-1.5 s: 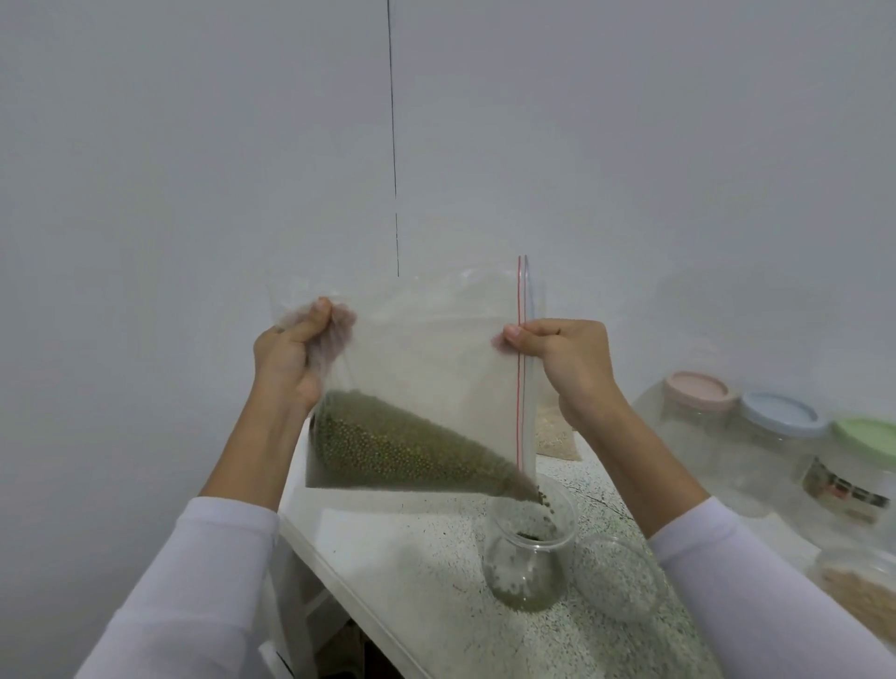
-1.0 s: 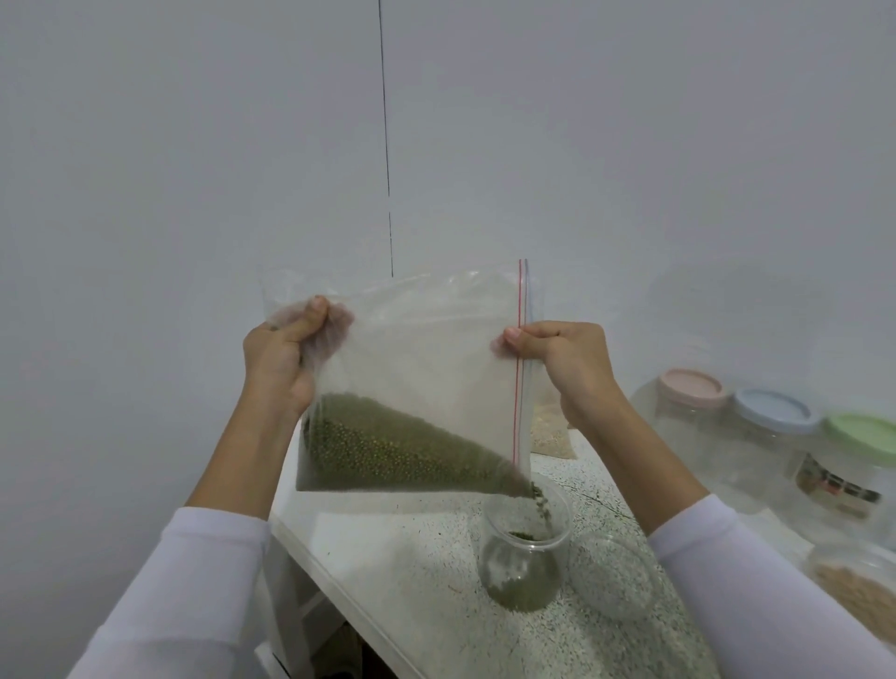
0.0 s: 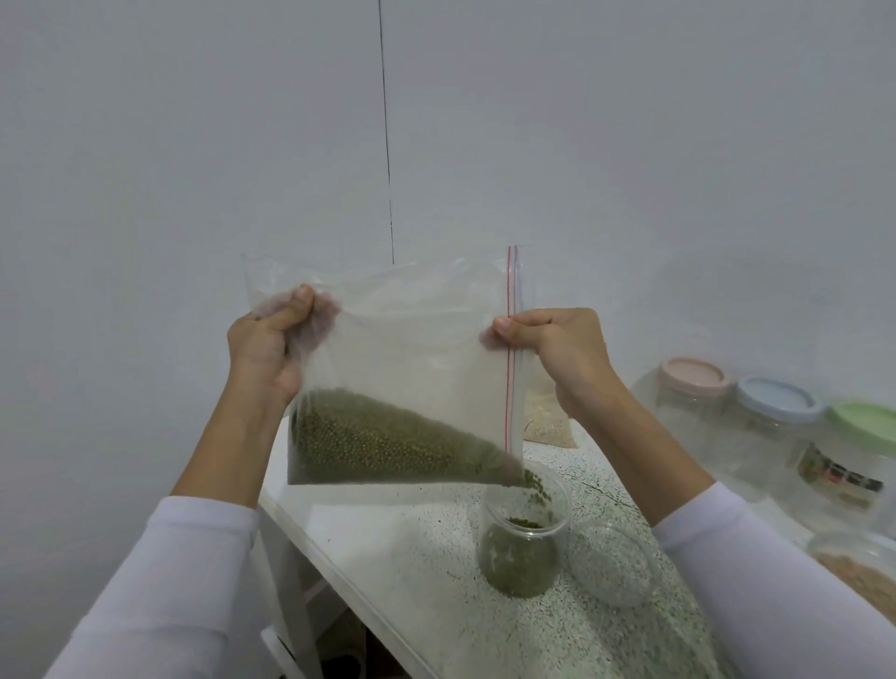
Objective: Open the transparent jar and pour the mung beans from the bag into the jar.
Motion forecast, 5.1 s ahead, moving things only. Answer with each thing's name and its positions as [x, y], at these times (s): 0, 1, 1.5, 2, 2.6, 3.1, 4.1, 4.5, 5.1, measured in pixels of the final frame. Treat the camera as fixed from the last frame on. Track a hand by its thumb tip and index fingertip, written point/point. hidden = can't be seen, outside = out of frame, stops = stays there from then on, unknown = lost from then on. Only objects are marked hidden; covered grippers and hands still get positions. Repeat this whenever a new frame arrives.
left hand: [313, 291]/[316, 295] [309, 276]/[314, 281] [303, 278]/[306, 283] [304, 280]/[307, 285] [310, 273]/[313, 280] [317, 274]/[319, 280] stops
right hand: [493, 321]/[490, 328] [498, 316]/[496, 322] [490, 317]/[490, 323] [490, 315]/[489, 322] [498, 313]/[496, 320] [505, 316]/[502, 322] [516, 317]/[514, 323] [515, 322]/[515, 327] [514, 325]/[513, 330]

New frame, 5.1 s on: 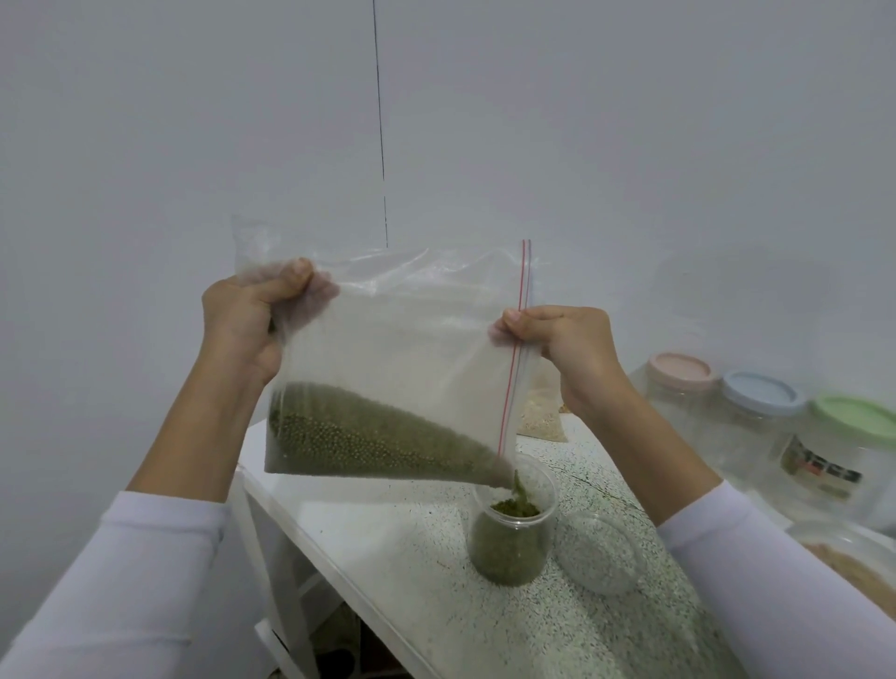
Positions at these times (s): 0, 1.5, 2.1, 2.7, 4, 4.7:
left hand: [312, 264]/[314, 270] [305, 263]/[303, 268] [300, 274]/[302, 282] [309, 275]/[307, 281] [294, 270]/[310, 282] [315, 263]/[326, 275]
right hand: [501, 318]/[500, 322] [496, 316]/[496, 323] [492, 319]/[492, 326] [501, 316]/[498, 323] [505, 323]/[500, 330] [515, 330]/[509, 336]

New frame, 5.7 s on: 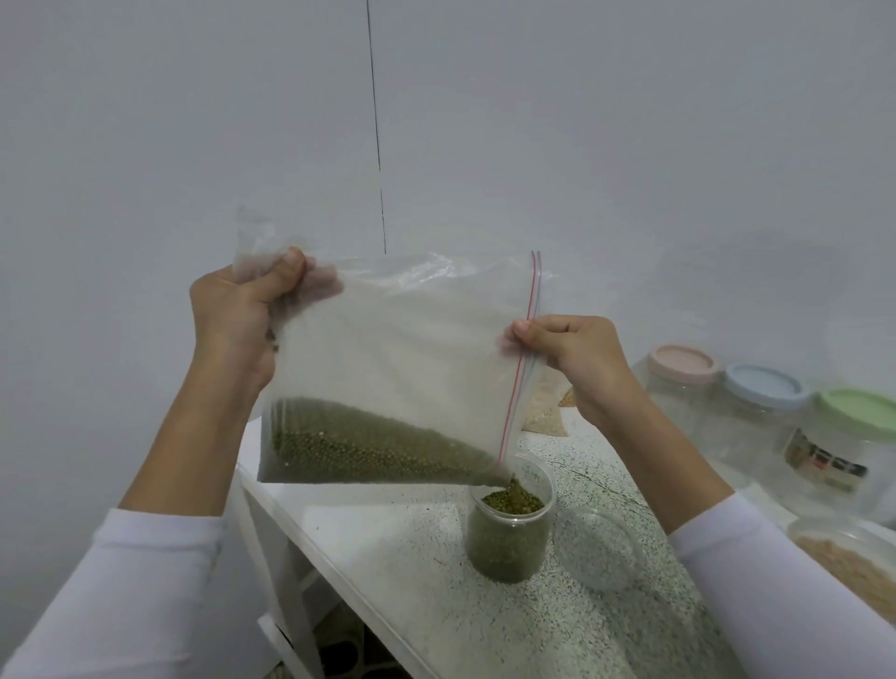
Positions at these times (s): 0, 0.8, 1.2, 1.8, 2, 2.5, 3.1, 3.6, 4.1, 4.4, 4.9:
left hand: [301, 256]/[312, 266] [298, 260]/[305, 274] [291, 257]/[300, 270] [289, 261]/[296, 275] [289, 257]/[296, 268] [293, 260]/[301, 273] [297, 254]/[299, 263] [298, 254]/[301, 265] [306, 252]/[312, 269] stops
right hand: [514, 326]/[509, 332] [505, 320]/[500, 326] [502, 314]/[497, 322] [497, 317]/[495, 325] [495, 317]/[490, 324] [498, 319]/[496, 324] [503, 319]/[498, 325] [505, 321]/[501, 327] stops

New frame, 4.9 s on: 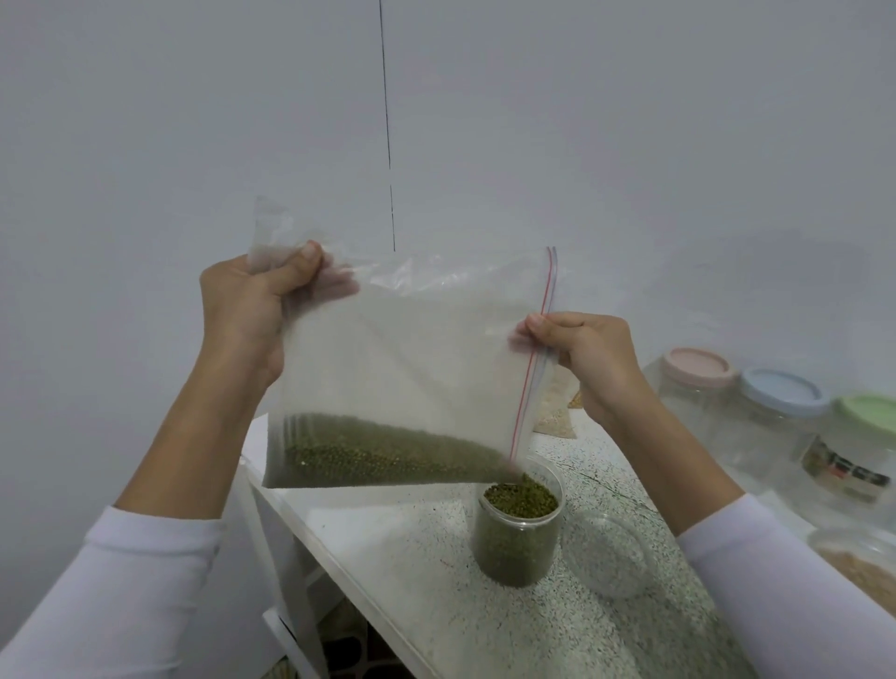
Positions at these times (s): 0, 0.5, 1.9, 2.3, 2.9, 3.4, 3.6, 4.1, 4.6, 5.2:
clear zip bag of mung beans: [405, 368] [401, 370] [385, 372] [384, 367] [386, 361] [387, 361] [397, 364] [412, 359] [418, 354] [413, 363]
left hand: [321, 249]/[323, 262] [313, 251]/[317, 265] [298, 247]/[299, 259] [293, 242]/[294, 254] [295, 236]/[296, 252] [301, 237]/[307, 252] [310, 241]/[315, 255] [331, 244]/[332, 258] [336, 237]/[337, 248] [332, 241]/[338, 252]
right hand: [524, 321]/[520, 326] [524, 323]/[520, 328] [504, 319]/[499, 323] [499, 314]/[497, 319] [508, 316]/[503, 319] [510, 319]/[506, 324] [518, 318]/[514, 323] [529, 319]/[525, 323] stops

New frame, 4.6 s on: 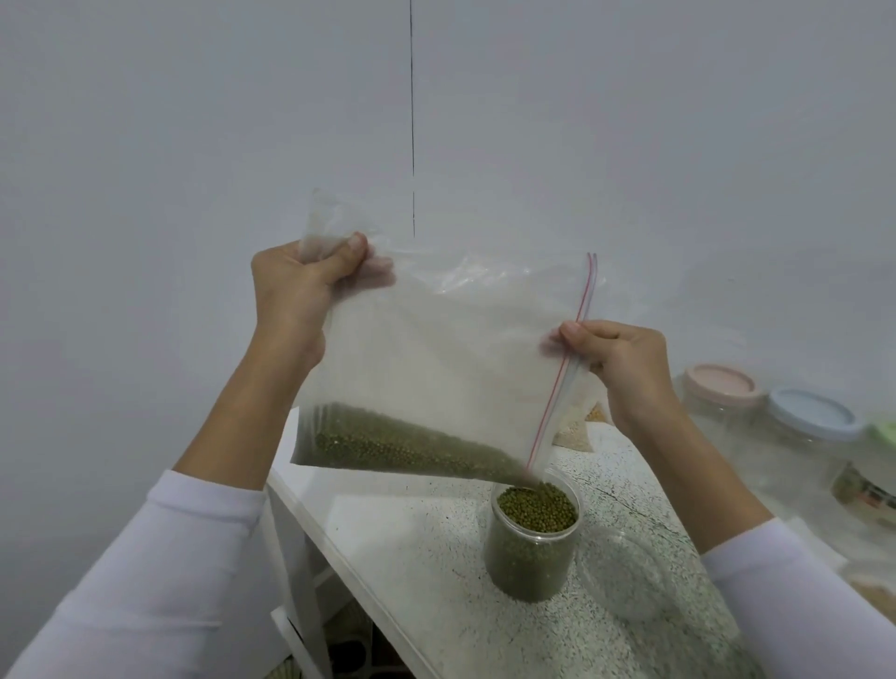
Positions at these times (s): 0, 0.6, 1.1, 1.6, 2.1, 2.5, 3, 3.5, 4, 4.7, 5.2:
left hand: [365, 243]/[366, 254] [362, 247]/[367, 259] [361, 239]/[366, 253] [368, 236]/[374, 249] [369, 234]/[373, 249] [364, 232]/[368, 246] [367, 225]/[369, 238] [368, 220]/[367, 230] [379, 226]/[378, 235] [383, 218]/[384, 228] [373, 212]/[374, 218]
right hand: [560, 325]/[555, 330] [559, 332]/[554, 335] [559, 333]/[555, 337] [560, 332]/[555, 337] [561, 332]/[556, 337] [563, 331]/[559, 335] [567, 331]/[560, 333] [561, 323]/[556, 326] [567, 320]/[565, 325] [577, 327]/[573, 332] [557, 322]/[553, 326]

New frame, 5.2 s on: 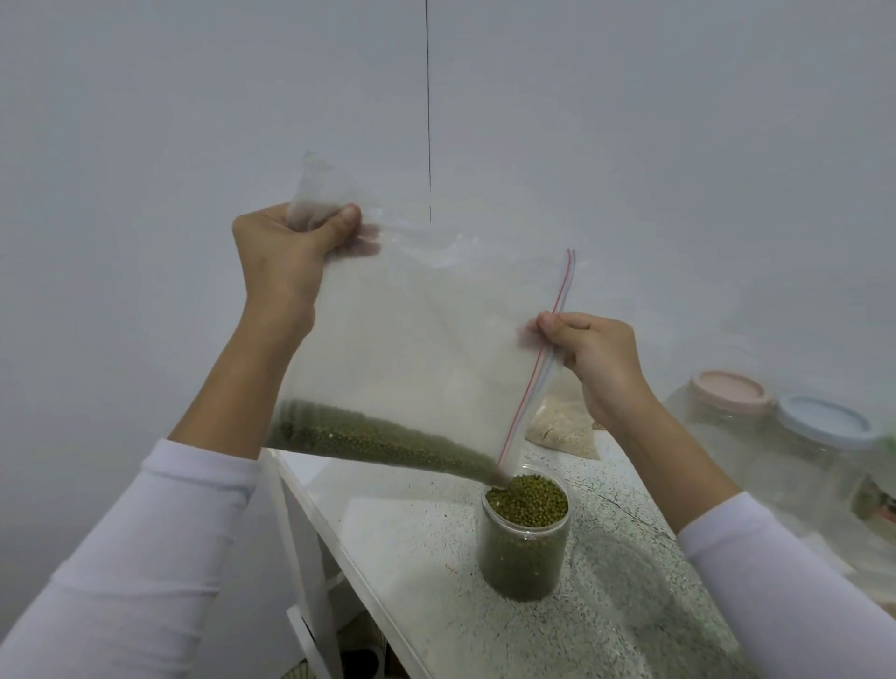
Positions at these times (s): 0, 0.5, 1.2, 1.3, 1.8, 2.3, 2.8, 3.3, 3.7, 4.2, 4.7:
clear zip bag of mung beans: [414, 347] [423, 338] [421, 352] [428, 349] [426, 356] [420, 358] [396, 362] [404, 392] [408, 397] [419, 403] [397, 388]
left hand: [358, 215]/[357, 220] [368, 207]/[362, 213] [364, 215]/[360, 221] [368, 212]/[364, 219] [367, 222]/[363, 228] [344, 237]/[345, 243] [305, 279]/[308, 285] [321, 341]/[320, 347] [375, 285]/[354, 267] [436, 256]/[426, 270] [338, 258]/[336, 272]
right hand: [538, 319]/[533, 323] [546, 313]/[539, 317] [552, 324]/[545, 330] [559, 320]/[552, 325] [559, 326]/[552, 330] [539, 314]/[534, 318] [482, 306]/[479, 315] [431, 321]/[433, 333] [425, 322]/[429, 336] [441, 372]/[453, 380] [479, 335]/[482, 340]

